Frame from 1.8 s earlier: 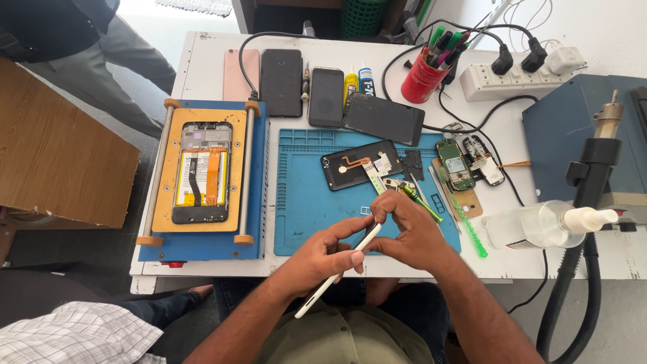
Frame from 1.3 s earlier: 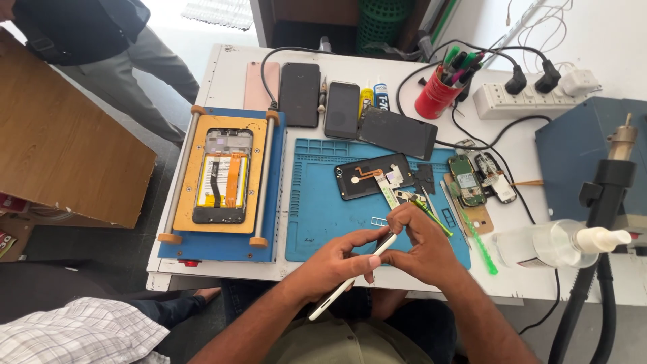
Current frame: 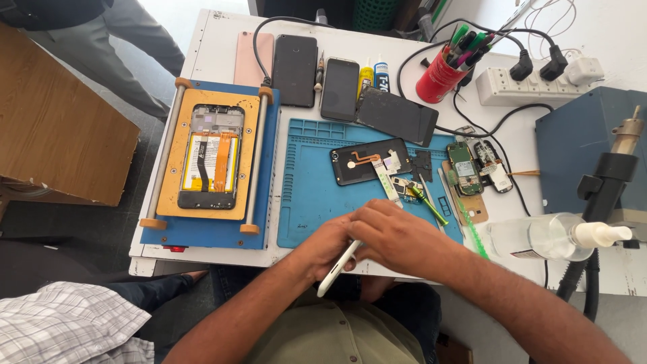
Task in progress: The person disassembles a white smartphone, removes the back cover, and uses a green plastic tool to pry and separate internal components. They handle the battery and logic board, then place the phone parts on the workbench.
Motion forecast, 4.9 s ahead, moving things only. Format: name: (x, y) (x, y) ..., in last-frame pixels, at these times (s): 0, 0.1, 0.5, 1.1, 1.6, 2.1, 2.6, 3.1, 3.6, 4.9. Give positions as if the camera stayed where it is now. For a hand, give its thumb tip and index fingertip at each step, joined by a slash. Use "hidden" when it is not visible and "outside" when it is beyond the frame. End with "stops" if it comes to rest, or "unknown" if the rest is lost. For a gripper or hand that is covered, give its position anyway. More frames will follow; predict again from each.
white smartphone: (349, 253) (339, 254) (343, 251) (327, 176) (326, 231) (329, 231) (355, 224) (365, 207) (402, 246) (432, 203)
left hand: (367, 217)/(386, 213) (370, 218)/(388, 219) (366, 190)/(390, 207) (327, 114)/(373, 146) (326, 181)/(362, 197) (324, 183)/(360, 197) (348, 174)/(382, 188) (376, 207)/(391, 177) (411, 245)/(414, 203) (447, 197)/(446, 171)
right hand: (356, 259)/(352, 235) (350, 263)/(348, 237) (372, 298)/(346, 254) (339, 171)/(344, 127) (339, 210)/(333, 176) (333, 215)/(334, 176) (357, 205)/(358, 169) (377, 184)/(379, 151) (417, 221)/(410, 191) (447, 181)/(446, 156)

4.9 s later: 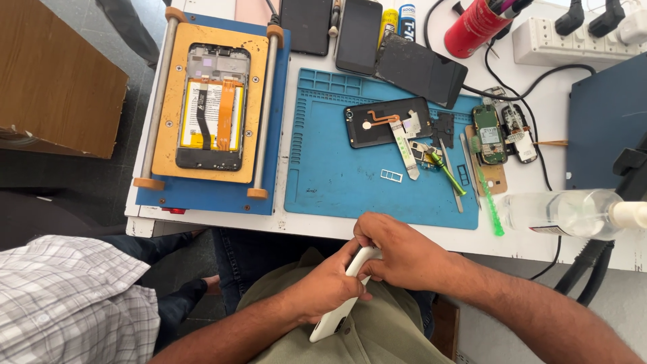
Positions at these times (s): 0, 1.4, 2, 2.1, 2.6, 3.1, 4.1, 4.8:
white smartphone: (346, 295) (354, 309) (373, 329) (386, 349) outside (408, 334) (430, 334) (436, 343)
left hand: (363, 290)/(376, 245) (362, 265)/(382, 262) (369, 319)/(398, 293) (377, 351)/(408, 311) outside/(429, 335) (399, 356)/(411, 311) (419, 351)/(424, 323) (427, 357)/(433, 329)
right hand: (365, 273)/(367, 245) (365, 298)/(373, 266) (383, 337)/(390, 312) (387, 350)/(400, 331) outside/(427, 363) (410, 335)/(424, 305) (436, 334)/(455, 311) (446, 344)/(456, 323)

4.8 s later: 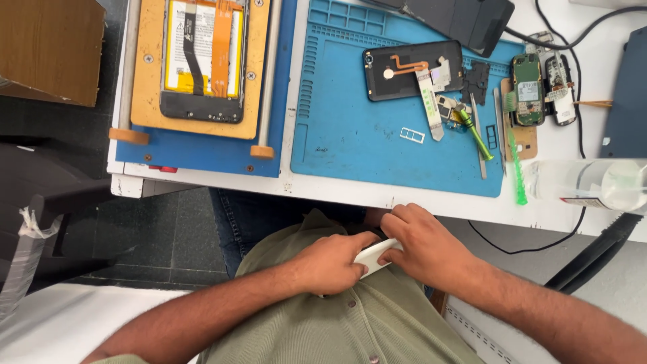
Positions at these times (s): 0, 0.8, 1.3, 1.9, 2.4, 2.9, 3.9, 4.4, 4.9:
white smartphone: (372, 259) (355, 267) (358, 254) (333, 227) (351, 142) (338, 32) outside outside outside
left hand: (359, 271)/(373, 246) (362, 275)/(372, 246) (350, 261)/(355, 244) (333, 231)/(341, 220) (344, 189)/(345, 111) (344, 48)/outside outside outside outside
right hand: (383, 260)/(395, 239) (381, 267)/(380, 243) (372, 257)/(392, 247) (339, 233)/(347, 216) (382, 174)/(372, 145) (369, 134)/(387, 31) outside outside outside

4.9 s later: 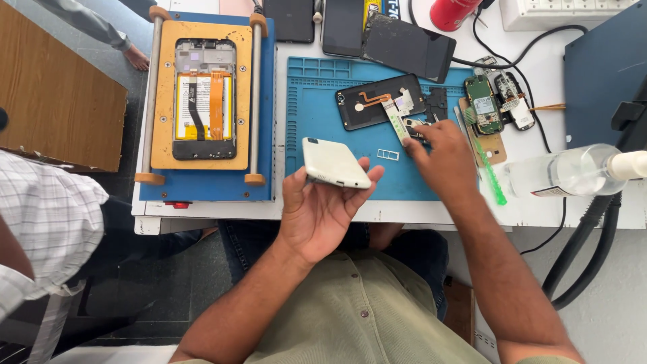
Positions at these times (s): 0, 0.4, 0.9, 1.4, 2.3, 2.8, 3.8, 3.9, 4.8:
white smartphone: (336, 165) (353, 158) (387, 158) (414, 158) (444, 142) (456, 134) (461, 138) (462, 141) (453, 142)
flat metal pry tool with green label: (397, 125) (459, 104) (448, 218) (457, 212) (483, 184) (488, 175) (487, 168) (498, 176) (484, 173)
left hand: (298, 167)/(347, 154) (322, 157)/(361, 153) (359, 158)/(395, 149) (386, 161)/(413, 149) (445, 163)/(448, 148) (453, 158)/(463, 137) (469, 139)/(459, 141) (473, 142)/(460, 144) (459, 140)/(450, 146)
right hand: (408, 142)/(417, 132) (430, 135)/(442, 124) (419, 192)/(432, 192) (443, 190)/(447, 188) (462, 166)/(473, 158) (474, 156)/(482, 151) (478, 150)/(486, 154) (482, 149)/(494, 154) (474, 150)/(483, 154)

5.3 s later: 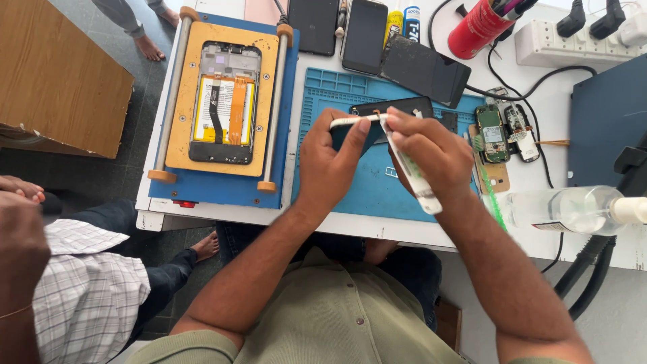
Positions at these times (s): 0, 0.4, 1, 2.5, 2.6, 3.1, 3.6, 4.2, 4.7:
white smartphone: (357, 123) (349, 128) (358, 137) (377, 287) (376, 287) (374, 288) (374, 295) (385, 292) (388, 286)
flat metal pry tool with green label: (411, 167) (390, 171) (436, 169) (461, 163) stops
left hand: (364, 123)/(358, 132) (359, 130)/(355, 136) (385, 154)/(316, 110) (361, 225)/(404, 236) (363, 222)/(407, 236) (360, 227)/(391, 233) (362, 236)/(394, 233) (366, 232)/(400, 223) (356, 226)/(404, 239)
right hand: (388, 133)/(400, 143) (382, 144)/(387, 142) (396, 146)/(412, 150) (375, 278)/(374, 225) (375, 279)/(373, 224) (374, 282)/(374, 227) (378, 294)/(373, 232) (386, 297)/(390, 234) (388, 273)/(393, 229)

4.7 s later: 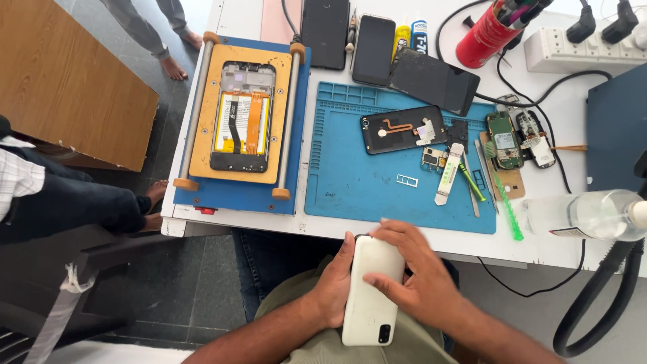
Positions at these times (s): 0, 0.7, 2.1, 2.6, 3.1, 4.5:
white smartphone: (372, 291) (373, 294) (359, 196) (353, 189) (353, 192) (372, 187)
left hand: (345, 232)/(393, 247) (354, 230)/(398, 243) (320, 156)/(373, 155) (321, 148)/(371, 151) (320, 151)/(370, 156) (345, 153)/(381, 146)
right hand: (370, 277)/(376, 235) (372, 264)/(370, 236) (421, 196)/(416, 171) unknown

